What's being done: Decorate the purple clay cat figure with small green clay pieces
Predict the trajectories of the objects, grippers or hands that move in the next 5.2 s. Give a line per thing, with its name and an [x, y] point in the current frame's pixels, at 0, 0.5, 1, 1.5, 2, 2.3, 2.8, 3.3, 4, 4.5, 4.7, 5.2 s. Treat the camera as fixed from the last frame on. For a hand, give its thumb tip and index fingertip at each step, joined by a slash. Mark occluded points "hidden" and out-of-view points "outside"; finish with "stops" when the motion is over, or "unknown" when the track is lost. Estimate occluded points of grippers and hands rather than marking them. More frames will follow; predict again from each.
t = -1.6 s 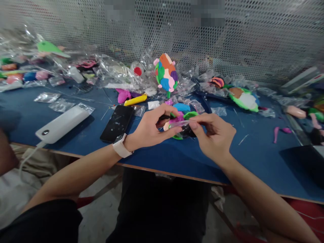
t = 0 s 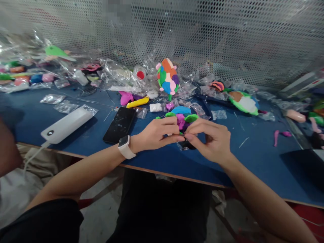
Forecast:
clear bag of black clay: [187, 143] [231, 106] [225, 103] stops
small black clay piece: hidden [171, 118] [191, 135] [184, 139] [188, 144] [184, 143] [189, 142] [189, 140] [195, 141] [194, 137] stops
left hand: [185, 142]/[176, 139] [176, 122]/[183, 113] [201, 146]/[207, 129] [193, 146]/[188, 139] [195, 154]/[188, 145] [196, 152]/[185, 149] [196, 151]/[191, 143] [197, 149]/[189, 142] [192, 154]/[200, 123] [195, 151]/[197, 123] [197, 149]/[196, 123] [198, 149]/[194, 136]
right hand: [185, 135]/[188, 140] [224, 104]/[234, 94] [195, 136]/[197, 136] [193, 142]/[186, 141] [191, 148]/[189, 143] [191, 147]/[188, 143] [196, 144]/[192, 143] [195, 142]/[191, 143] [191, 142]/[194, 138] [195, 137]/[193, 136] [194, 138]/[190, 138] [195, 139]/[191, 139]

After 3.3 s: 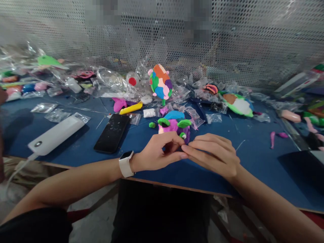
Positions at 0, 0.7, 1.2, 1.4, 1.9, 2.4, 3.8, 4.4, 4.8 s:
small black clay piece: [181, 148] [187, 149] [186, 145] [185, 146] [184, 147] [186, 146] [186, 148] [186, 147] [189, 153]
left hand: [189, 158]/[181, 150] [183, 165]/[190, 131] [187, 160]/[188, 131] [189, 158]/[187, 131] [190, 158]/[186, 143] [188, 152]/[187, 145] [188, 156]/[190, 149] [186, 155]/[190, 144] [186, 160]/[191, 149]
right hand: [187, 150]/[182, 151] [184, 150]/[185, 146] [188, 144]/[184, 145] [186, 145]/[182, 146] [187, 147]/[182, 148] [188, 146]/[186, 146] [190, 149]/[186, 153] [184, 150]/[188, 146] [194, 160]/[191, 156]

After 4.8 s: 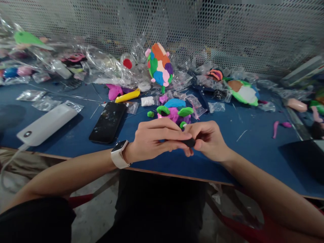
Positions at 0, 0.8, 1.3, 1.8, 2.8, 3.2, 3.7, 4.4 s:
small black clay piece: [189, 142] [188, 148] [184, 140] [182, 138] [185, 136] [184, 136] [184, 139] [184, 143]
left hand: [186, 150]/[192, 139] [191, 157]/[194, 150] [185, 144]/[186, 135] [186, 141]/[187, 133] [185, 140]/[186, 130] [186, 141]/[189, 130] [185, 145]/[187, 133] [188, 152]/[193, 141]
right hand: [196, 150]/[192, 146] [190, 158]/[187, 150] [183, 144]/[182, 138] [181, 141]/[182, 136] [184, 138]/[184, 134] [183, 139]/[184, 134] [187, 141]/[186, 136] [187, 150]/[185, 146]

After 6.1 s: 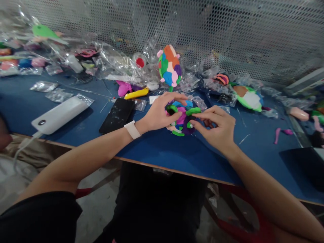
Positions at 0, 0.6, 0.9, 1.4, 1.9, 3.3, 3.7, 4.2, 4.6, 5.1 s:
left hand: [184, 112]/[188, 100] [186, 117]/[194, 101] [190, 120]/[196, 101] [190, 116]/[193, 102] [188, 115]/[190, 104] [174, 116]/[181, 105] [176, 115]/[174, 108] [176, 115]/[174, 109] [180, 109]/[178, 111] [180, 110]/[179, 108]
right hand: [191, 119]/[191, 117] [192, 119]/[192, 116] [193, 117]/[194, 116] [193, 114]/[195, 106] [192, 115]/[194, 103] [189, 120]/[189, 105] [188, 117]/[191, 102] [191, 114]/[192, 110] [193, 115]/[193, 108] [196, 115]/[193, 113]

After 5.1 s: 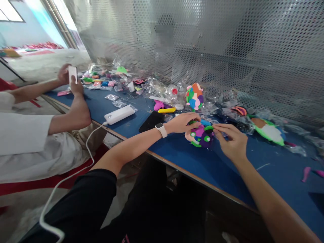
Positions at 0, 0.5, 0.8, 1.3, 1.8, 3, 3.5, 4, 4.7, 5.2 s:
left hand: [201, 124]/[200, 124] [205, 132]/[215, 128] [204, 134]/[214, 130] [205, 136]/[212, 129] [204, 134]/[210, 133] [203, 132]/[211, 132] [188, 112]/[189, 113] [182, 118]/[184, 113] [181, 116]/[185, 116] [183, 128]/[185, 126]
right hand: [214, 129]/[212, 129] [215, 130]/[215, 130] [215, 131]/[215, 129] [214, 132]/[215, 128] [214, 131]/[215, 127] [214, 130]/[213, 128] [225, 130]/[223, 128] [223, 147]/[223, 144] [229, 153]/[228, 152] [225, 138]/[219, 137]

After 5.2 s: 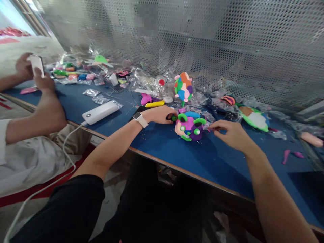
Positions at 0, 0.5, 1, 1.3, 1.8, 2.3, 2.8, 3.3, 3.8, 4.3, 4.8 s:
small green clay piece: [174, 118] [176, 108] [174, 101] [175, 100] [175, 111] [173, 106] [171, 100] [186, 107] [192, 125] stops
left hand: [173, 122]/[175, 120] [177, 109]/[174, 112] [176, 103]/[176, 104] [176, 104]/[178, 98] [171, 115]/[175, 116] [171, 111]/[172, 109] [171, 103]/[174, 102] [188, 111]/[187, 105] [195, 131]/[193, 125] [193, 125]/[189, 124] [193, 128]/[196, 121]
right hand: [214, 131]/[209, 130] [210, 135]/[210, 135] [215, 137]/[215, 137] [217, 137]/[218, 136] [212, 128]/[213, 123] [210, 124]/[208, 124] [212, 120]/[211, 117] [202, 117]/[199, 105] [192, 126]/[188, 123] [193, 125]/[190, 122] [196, 125]/[193, 122]

